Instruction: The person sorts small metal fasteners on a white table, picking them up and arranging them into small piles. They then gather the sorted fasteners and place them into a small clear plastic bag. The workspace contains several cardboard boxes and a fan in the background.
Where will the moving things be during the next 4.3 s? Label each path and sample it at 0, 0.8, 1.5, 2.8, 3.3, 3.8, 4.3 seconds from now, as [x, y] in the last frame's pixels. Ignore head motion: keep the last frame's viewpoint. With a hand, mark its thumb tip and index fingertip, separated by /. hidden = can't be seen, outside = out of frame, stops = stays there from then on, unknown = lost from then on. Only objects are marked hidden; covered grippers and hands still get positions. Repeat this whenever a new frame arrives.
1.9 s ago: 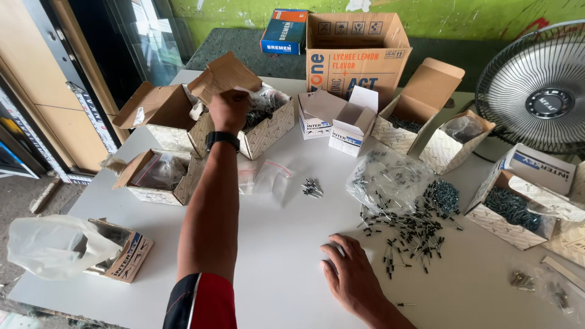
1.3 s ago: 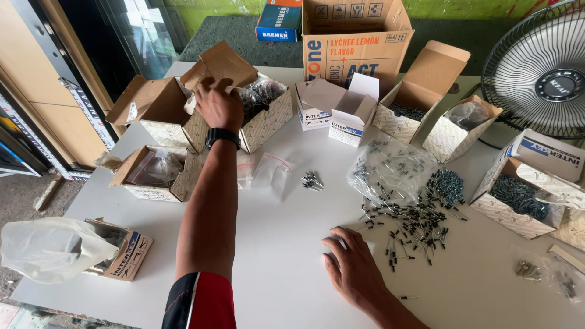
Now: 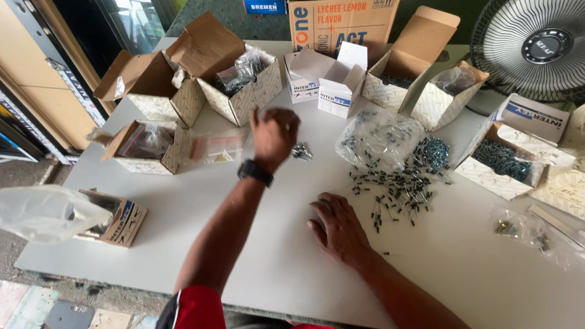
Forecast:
left hand: [297, 120]/[298, 119] [334, 218]/[337, 198] [343, 238]/[358, 216] [329, 197]/[328, 184] [334, 208]/[343, 204] [328, 210]/[337, 199] [326, 218]/[335, 186]
right hand: [310, 221]/[310, 205] [353, 281]/[366, 232] [369, 257]/[381, 210] [373, 227]/[374, 212] [352, 212]/[352, 207] [346, 214]/[347, 209] [369, 193]/[362, 190]

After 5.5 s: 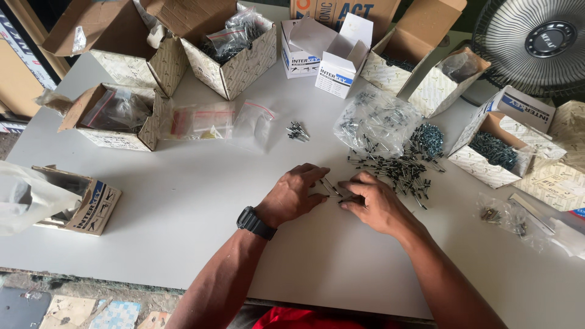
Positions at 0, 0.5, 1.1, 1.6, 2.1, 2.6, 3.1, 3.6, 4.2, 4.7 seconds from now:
left hand: [323, 199]/[326, 171] [322, 194]/[330, 179] [322, 200]/[326, 180] [325, 201]/[330, 181] [332, 207]/[335, 180] [329, 207]/[333, 176] stops
right hand: [343, 204]/[337, 185] [331, 199]/[329, 183] [331, 197]/[328, 185] [352, 205]/[349, 181] [337, 200]/[335, 184] [430, 223]/[422, 207] [404, 218]/[390, 210] [377, 238]/[368, 236] [348, 214]/[343, 208] [396, 197]/[384, 191]

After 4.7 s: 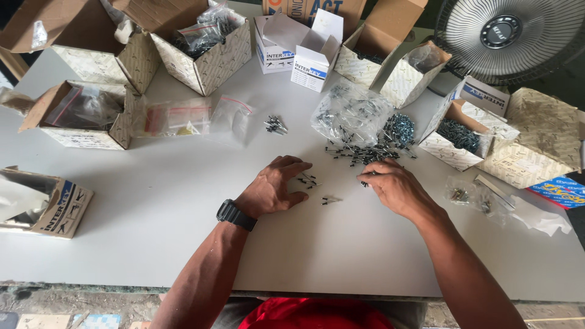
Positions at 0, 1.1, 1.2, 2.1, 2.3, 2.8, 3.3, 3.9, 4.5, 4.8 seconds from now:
small bunch of black rivets: [308, 182] [308, 182] [308, 182] [308, 189] [306, 187] [308, 184] [299, 180] [246, 141] [238, 140] [239, 141]
left hand: [308, 197]/[311, 165] [304, 197]/[309, 169] [304, 197]/[310, 170] [296, 200]/[311, 169] [302, 200]/[310, 169] [304, 191]/[305, 187] [293, 182]/[296, 182] [246, 142]/[249, 142] [236, 143]/[240, 131] [236, 145]/[242, 129]
right hand: [372, 184]/[361, 180] [338, 219]/[333, 194] [337, 215]/[330, 189] [318, 200]/[319, 170] [315, 197]/[314, 174] [313, 192]/[310, 181] [302, 183]/[298, 179] [250, 143]/[247, 140] [250, 142]/[243, 136] [263, 134]/[255, 128]

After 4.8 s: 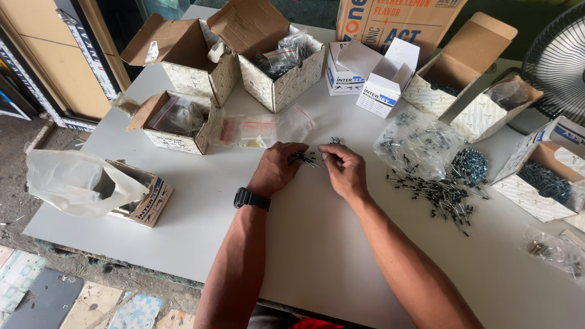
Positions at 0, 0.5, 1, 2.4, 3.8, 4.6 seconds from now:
small clear zip bag: [295, 122] [295, 122] [309, 131] [301, 127] stops
left hand: [298, 162]/[307, 148] [294, 159]/[308, 143] [299, 153]/[307, 135] [347, 181]/[358, 168] [380, 210]/[397, 186] [382, 217]/[394, 193]
right hand: [326, 155]/[320, 148] [350, 239]/[353, 207] [363, 255]/[370, 218] [364, 245]/[371, 211] [389, 216]/[409, 188] [396, 207]/[399, 206]

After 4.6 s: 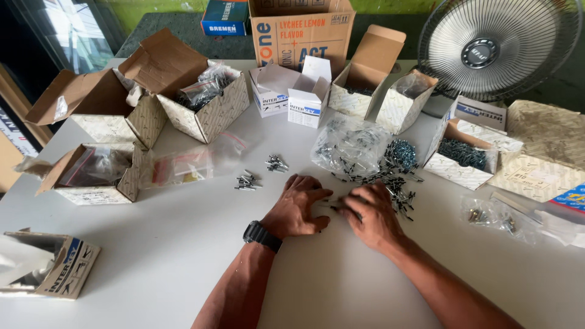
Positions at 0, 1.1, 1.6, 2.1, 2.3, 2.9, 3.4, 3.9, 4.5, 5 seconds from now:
left hand: [326, 221]/[333, 195] [310, 213]/[317, 207] [321, 212]/[324, 194] [323, 212]/[326, 204] [323, 212]/[325, 205] [321, 211]/[324, 206] [321, 213]/[325, 203] [312, 219]/[325, 205] [313, 217]/[325, 204] [316, 215]/[324, 206]
right hand: [340, 208]/[344, 206] [352, 205]/[341, 180] [344, 213]/[340, 207] [343, 218]/[340, 213] [342, 218]/[340, 214] [347, 217]/[347, 215] [350, 211]/[346, 201] [357, 198]/[355, 194] [349, 206]/[334, 181] [343, 208]/[336, 184]

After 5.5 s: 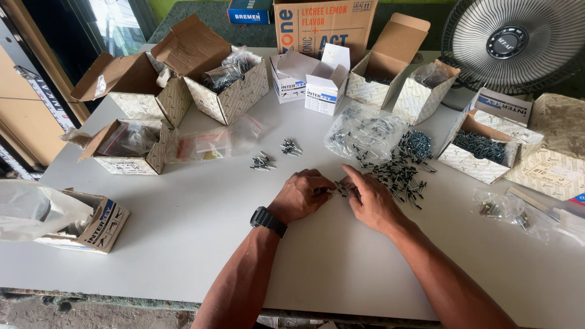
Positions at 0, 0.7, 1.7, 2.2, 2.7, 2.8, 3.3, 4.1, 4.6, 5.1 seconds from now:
small bunch of black rivets: [336, 189] [335, 196] [336, 199] [338, 203] [338, 199] [338, 199] [340, 202] stops
left hand: [330, 196]/[336, 188] [330, 198]/[339, 190] [331, 200]/[341, 195] [335, 203]/[342, 200] [334, 201]/[344, 190] [333, 201]/[345, 191] [333, 202]/[346, 199] stops
right hand: [352, 192]/[343, 164] [376, 178]/[372, 164] [372, 188]/[372, 163] [361, 195]/[360, 165] [350, 196]/[349, 163] [365, 185]/[365, 155] [396, 197]/[386, 162] [386, 197]/[377, 164] [387, 196]/[376, 165] [375, 189]/[367, 167]

